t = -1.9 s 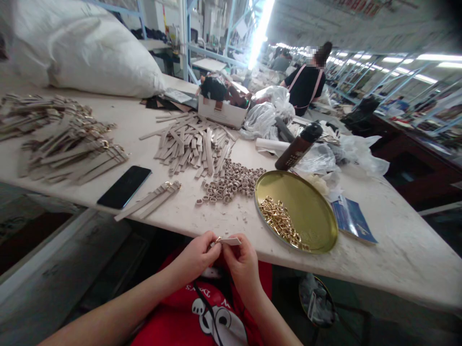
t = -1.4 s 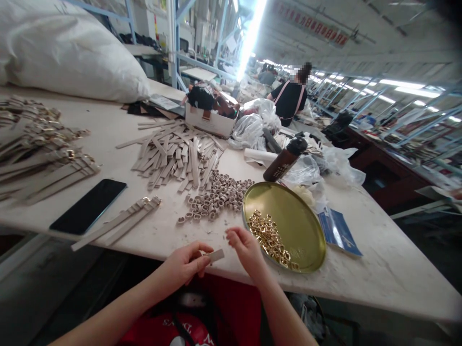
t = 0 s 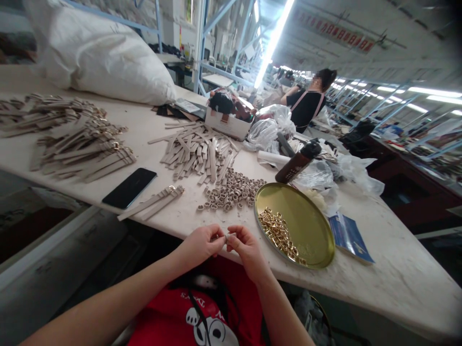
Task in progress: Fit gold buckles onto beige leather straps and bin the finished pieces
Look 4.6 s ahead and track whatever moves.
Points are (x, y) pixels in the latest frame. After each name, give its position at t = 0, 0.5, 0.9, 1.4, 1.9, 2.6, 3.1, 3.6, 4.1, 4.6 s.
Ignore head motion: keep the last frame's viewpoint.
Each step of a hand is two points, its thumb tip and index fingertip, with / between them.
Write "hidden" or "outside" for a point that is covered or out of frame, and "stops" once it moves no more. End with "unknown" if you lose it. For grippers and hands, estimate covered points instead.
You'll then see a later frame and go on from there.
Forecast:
beige leather strap with gold buckle: (224, 240) (223, 238) (223, 242) (225, 244) (221, 255) (219, 265) (220, 257) (217, 266) (215, 258) (161, 199)
left hand: (226, 240)/(223, 247) (223, 237)/(223, 231) (228, 237)/(220, 240) (227, 250)/(229, 248) (220, 258)/(225, 255) (224, 264)/(219, 267) (224, 257)/(216, 266) (221, 267)/(211, 276) (219, 261)/(211, 273) (178, 193)/(173, 188)
right hand: (230, 236)/(230, 233) (235, 231)/(229, 235) (229, 237)/(229, 242) (231, 237)/(233, 231) (226, 255)/(226, 253) (225, 267)/(224, 266) (226, 256)/(226, 254) (223, 264)/(224, 264) (222, 258)/(215, 255) (229, 229)/(229, 220)

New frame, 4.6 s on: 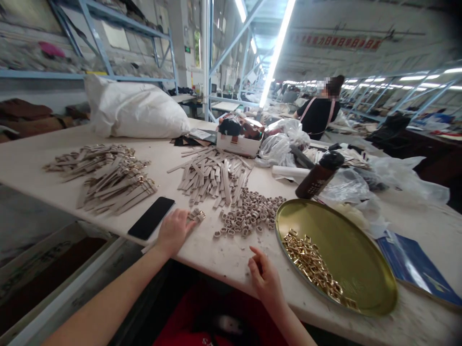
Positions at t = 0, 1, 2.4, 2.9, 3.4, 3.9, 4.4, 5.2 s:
beige leather strap: hidden (238, 264) (227, 265) (220, 239) (217, 291) (241, 274) (239, 253) (247, 260)
gold buckle: hidden hidden hidden hidden hidden hidden (293, 233) (268, 265)
small beige leather loop: hidden hidden (257, 248) (254, 274) (252, 280) (250, 267) hidden hidden
left hand: (195, 220)/(191, 215) (205, 263)/(198, 265) (234, 247)/(237, 240) (228, 237)/(227, 231) (247, 287)/(254, 277) (256, 263)/(252, 254) (257, 244)/(252, 255) (266, 263)/(262, 267)
right hand: (250, 259)/(250, 247) (271, 262)/(265, 272) (260, 246)/(261, 249) (256, 275)/(255, 264) (255, 282)/(251, 275) (252, 266)/(250, 256) (295, 233)/(297, 234) (263, 285)/(256, 254)

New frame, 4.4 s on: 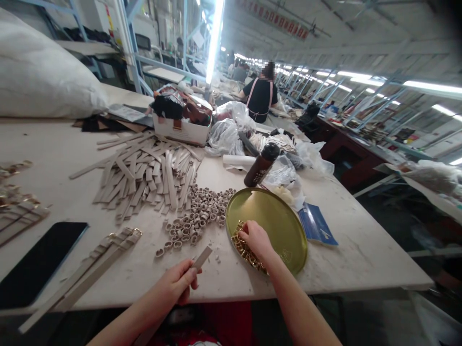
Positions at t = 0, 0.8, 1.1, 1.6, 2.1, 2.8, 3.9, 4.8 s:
beige leather strap: (180, 285) (186, 301) (196, 316) (196, 327) (180, 312) (180, 284) (176, 301) (177, 303)
gold buckle: (240, 232) (208, 302) (218, 316) (206, 310) (199, 297) (183, 278) hidden (182, 294)
left hand: (200, 268)/(198, 279) (207, 297)/(205, 299) (217, 317)/(210, 319) (207, 322)/(202, 333) (201, 292)/(196, 301) (192, 281)/(191, 275) (185, 297)/(179, 312) (191, 299)/(190, 287)
right hand: (242, 231)/(244, 232) (203, 333)/(196, 292) (213, 325)/(212, 310) (212, 312)/(211, 303) (204, 281)/(201, 292) (199, 258)/(195, 270) (192, 277)/(193, 284) (193, 285)/(194, 295)

